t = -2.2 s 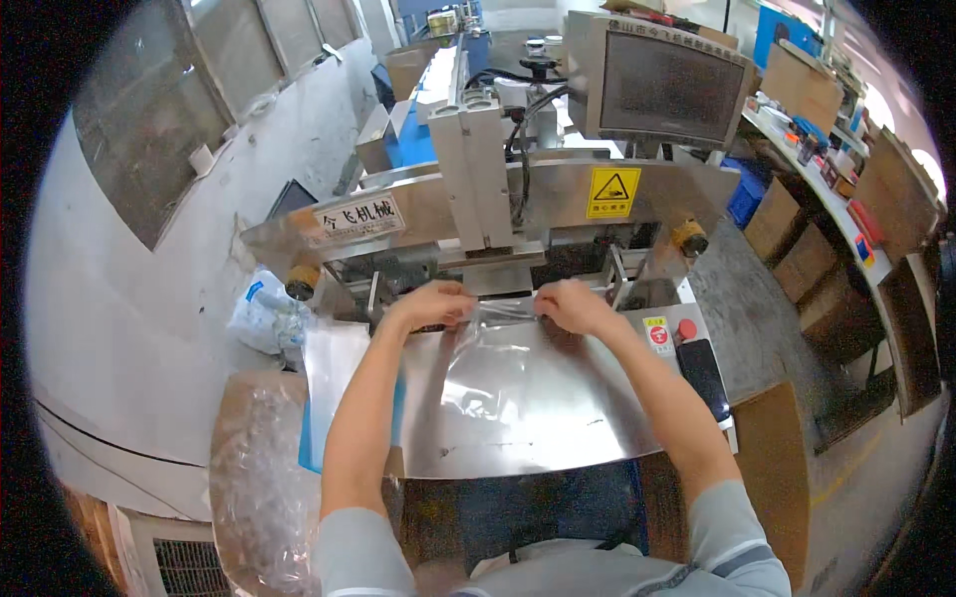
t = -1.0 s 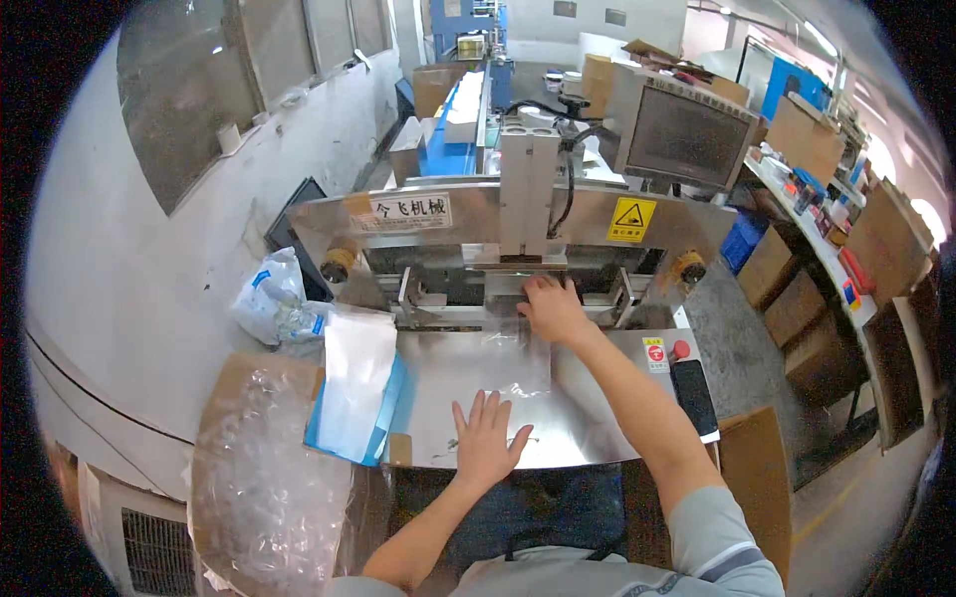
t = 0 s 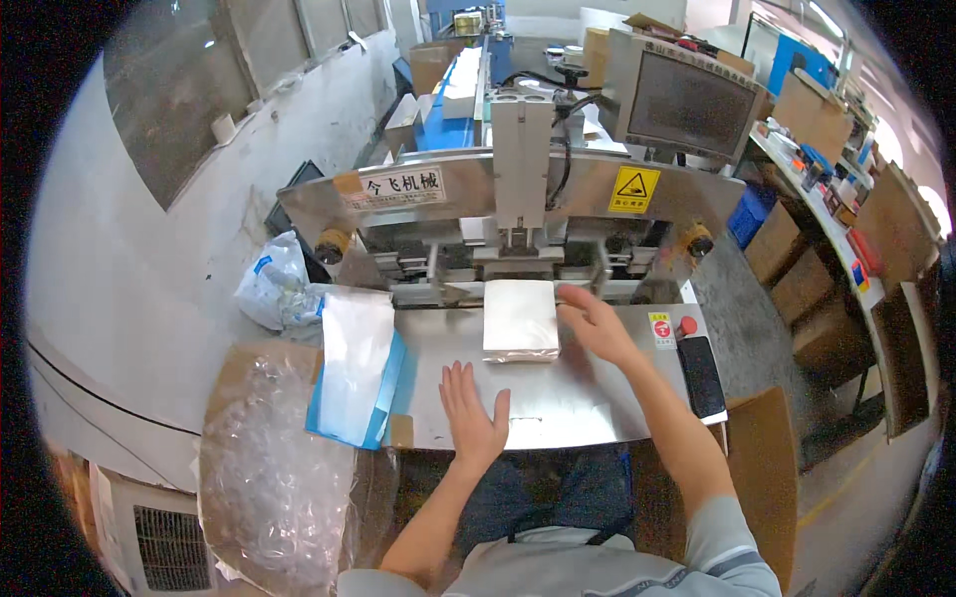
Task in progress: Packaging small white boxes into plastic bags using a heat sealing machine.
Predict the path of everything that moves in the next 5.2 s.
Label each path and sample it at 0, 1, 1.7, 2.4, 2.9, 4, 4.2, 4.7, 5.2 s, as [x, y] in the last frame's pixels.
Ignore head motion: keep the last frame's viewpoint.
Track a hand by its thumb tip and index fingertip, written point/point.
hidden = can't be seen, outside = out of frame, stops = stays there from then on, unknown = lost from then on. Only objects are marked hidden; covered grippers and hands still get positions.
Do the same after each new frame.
white box: [520, 318] [581, 362] [778, 431] [677, 472] hidden hidden hidden hidden hidden
clear plastic bag: hidden hidden hidden hidden hidden [554, 454] [557, 440] [558, 437] [522, 360]
left hand: [509, 394]/[472, 367] [584, 404]/[574, 373] [507, 310]/[488, 312] [310, 349]/[312, 345] [312, 344]/[299, 338] [537, 454]/[535, 444] [547, 446]/[544, 417] [533, 447]/[529, 441] [504, 313]/[499, 322]
right hand: [566, 310]/[567, 289] [605, 343]/[593, 334] [780, 456]/[785, 442] [652, 509]/[655, 509] [717, 455]/[718, 445] [583, 431]/[591, 426] [584, 445]/[589, 435] [594, 458]/[597, 449] [566, 321]/[567, 322]

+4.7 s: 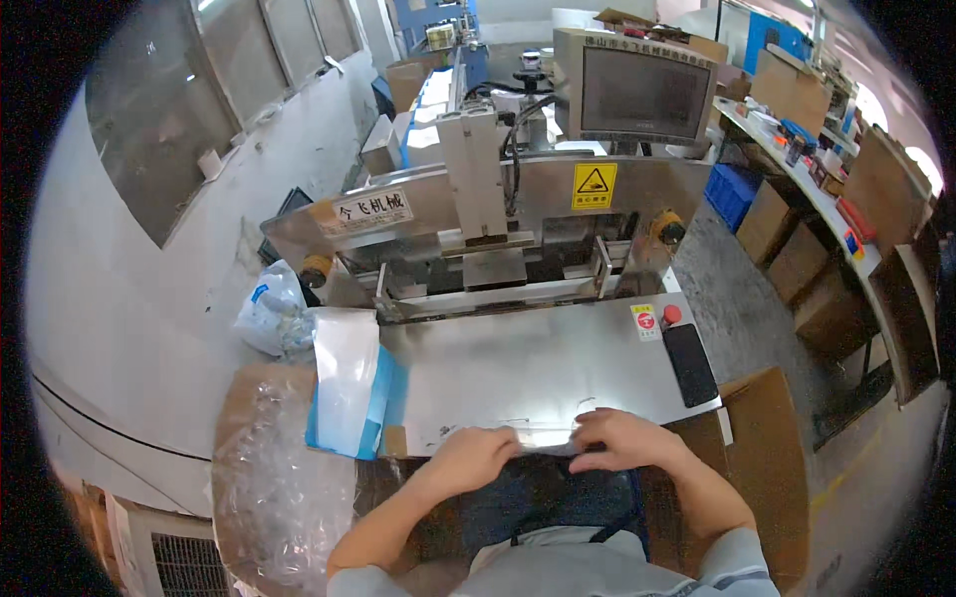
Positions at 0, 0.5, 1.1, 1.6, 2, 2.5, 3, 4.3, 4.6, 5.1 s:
white box: hidden hidden hidden hidden hidden [500, 325] [500, 325] [773, 428] [750, 481] [716, 460]
clear plastic bag: [545, 437] [508, 365] [514, 333] [501, 321] [504, 323] hidden hidden hidden hidden hidden
left hand: [520, 448]/[517, 443] [485, 321]/[483, 330] [506, 303]/[490, 286] unknown
right hand: [583, 456]/[586, 446] [548, 323]/[551, 324] [515, 300]/[517, 273] [505, 302]/[511, 271] [503, 285]/[509, 266] [515, 285]/[519, 270] [550, 327]/[554, 308] [770, 442]/[781, 428] [754, 485]/[757, 493] [706, 475]/[698, 482]

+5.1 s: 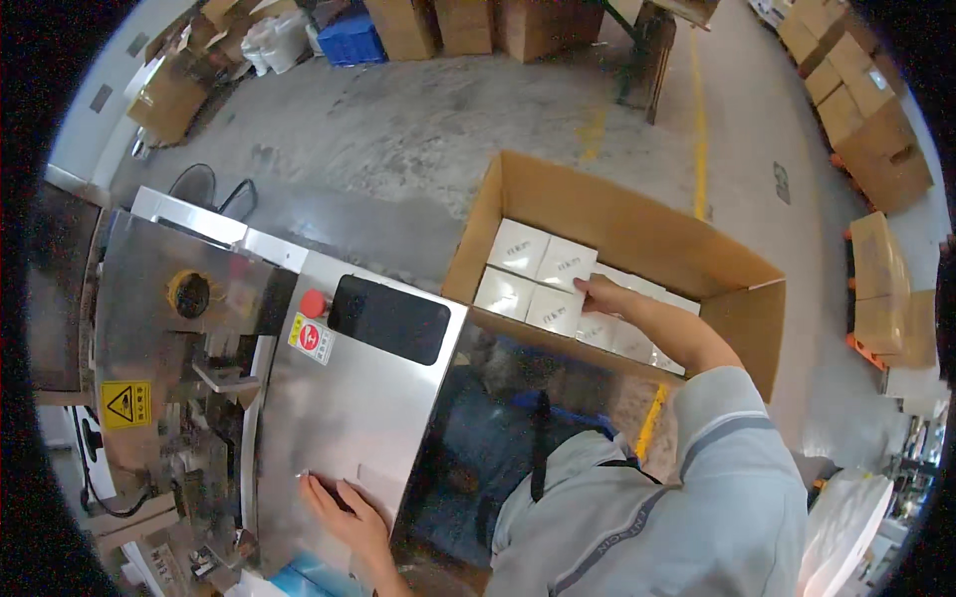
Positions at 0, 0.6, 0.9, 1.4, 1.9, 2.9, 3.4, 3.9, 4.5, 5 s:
clear plastic bag: hidden hidden hidden outside outside [383, 543] [345, 522] [278, 464] [284, 476] [268, 474]
left hand: [343, 489]/[315, 481] outside outside outside outside [401, 550]/[389, 538] [334, 539]/[333, 527] [234, 465]/[236, 457] [360, 509]/[322, 511] [360, 508]/[319, 513]
right hand: [575, 282]/[576, 291] [594, 292]/[597, 288] [594, 227]/[596, 229] [535, 242]/[526, 226] [376, 530]/[305, 505] [405, 534]/[395, 530] [344, 500]/[346, 488] [235, 410]/[236, 400] [260, 468]/[228, 446] [244, 468]/[218, 442]

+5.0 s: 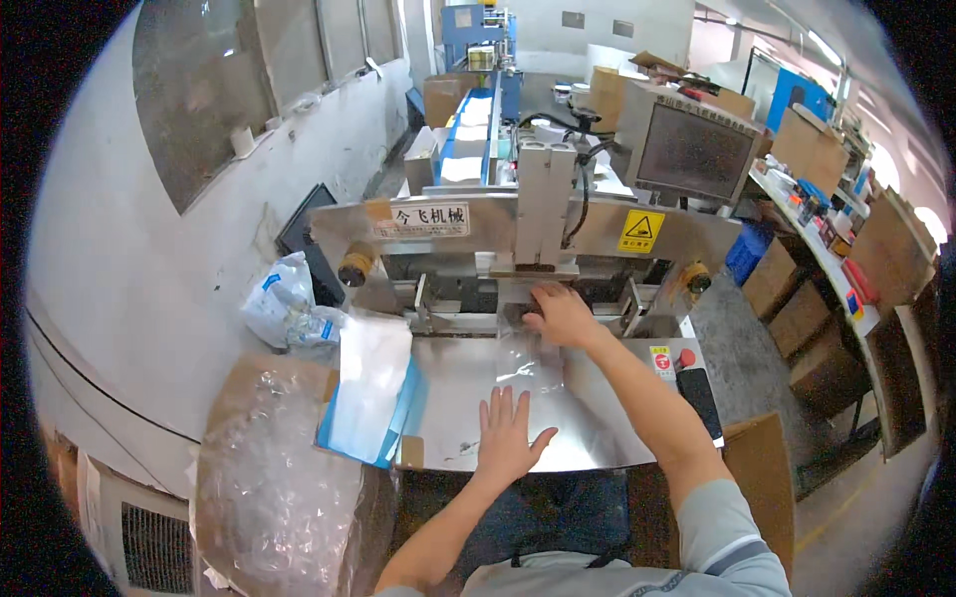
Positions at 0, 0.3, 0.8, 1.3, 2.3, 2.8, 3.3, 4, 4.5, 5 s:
white box: hidden hidden [531, 348] [531, 348] [598, 445] [766, 506] [676, 548] hidden hidden hidden
clear plastic bag: hidden hidden hidden hidden hidden hidden hidden hidden [373, 379] [425, 332]
right hand: [533, 318]/[541, 289] [532, 307]/[540, 287] [543, 306]/[551, 292] [582, 367]/[586, 344] [621, 446]/[626, 405] [769, 512]/[769, 512] [670, 566]/[664, 576] [724, 525]/[725, 520] [751, 453]/[750, 453] [749, 424]/[753, 400]

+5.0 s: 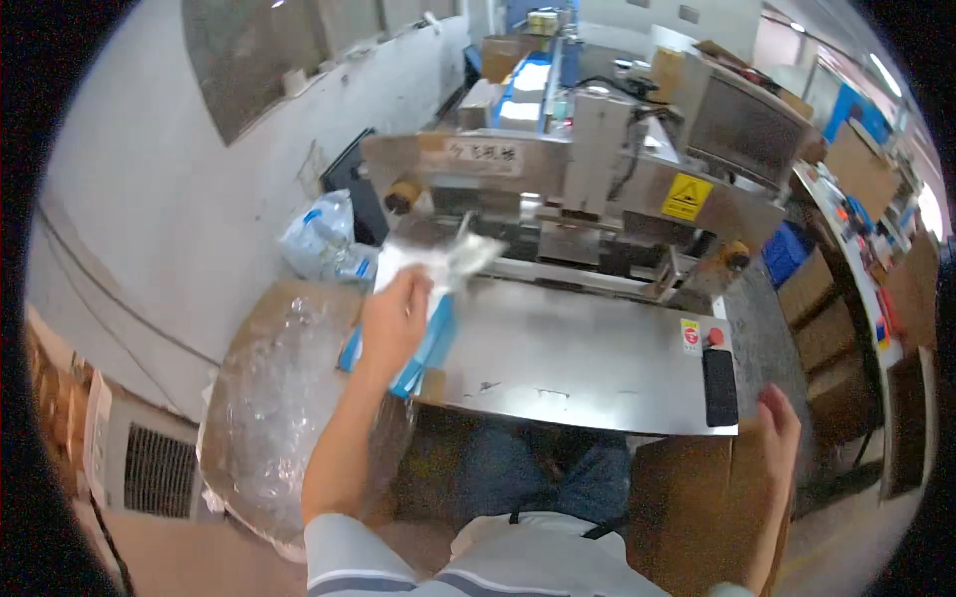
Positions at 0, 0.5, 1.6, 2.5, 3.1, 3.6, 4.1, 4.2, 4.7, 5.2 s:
white box: hidden hidden hidden hidden hidden [573, 276] [573, 276] [573, 276] [568, 297] [649, 365]
clear plastic bag: [456, 264] [588, 401] [561, 376] [553, 301] [554, 300] [560, 299] hidden hidden hidden hidden
left hand: [425, 287]/[426, 278] [554, 409]/[555, 409] [537, 346]/[528, 348] [566, 369]/[553, 337] [564, 385]/[542, 353] [553, 374]/[516, 335] [548, 370]/[512, 335] [547, 366]/[512, 332] [543, 288]/[525, 291] [593, 365]/[578, 329]
right hand: [763, 412]/[769, 389] [629, 385]/[633, 387] [606, 353]/[607, 354] [568, 284]/[577, 258] [573, 273]/[579, 251] [572, 259]/[581, 247] [601, 295]/[608, 275] [599, 308]/[605, 290] [581, 310]/[590, 299] [622, 390]/[626, 342]

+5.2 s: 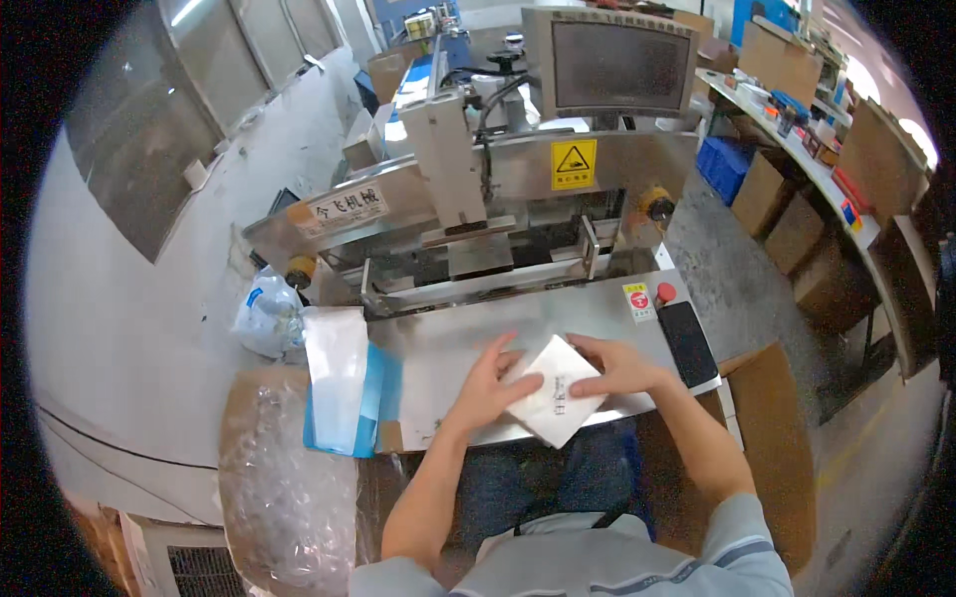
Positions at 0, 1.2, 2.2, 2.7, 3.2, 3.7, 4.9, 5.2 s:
white box: [556, 390] [742, 467] hidden hidden hidden hidden hidden hidden
clear plastic bag: hidden hidden [343, 367] [388, 339] [534, 421] [552, 428] [501, 351] [498, 314]
left hand: [539, 372]/[518, 336] [505, 376]/[488, 350] [317, 368]/[306, 370] [380, 370]/[384, 360] [524, 442]/[523, 436] [552, 439]/[558, 417] [470, 327]/[464, 331] [470, 270]/[469, 265]
right hand: [577, 387]/[571, 333] [724, 488]/[717, 492] [741, 448]/[745, 449] [720, 368]/[728, 333] [562, 413]/[566, 409] [565, 432]/[568, 424] [539, 322]/[542, 323] [522, 257]/[525, 255]

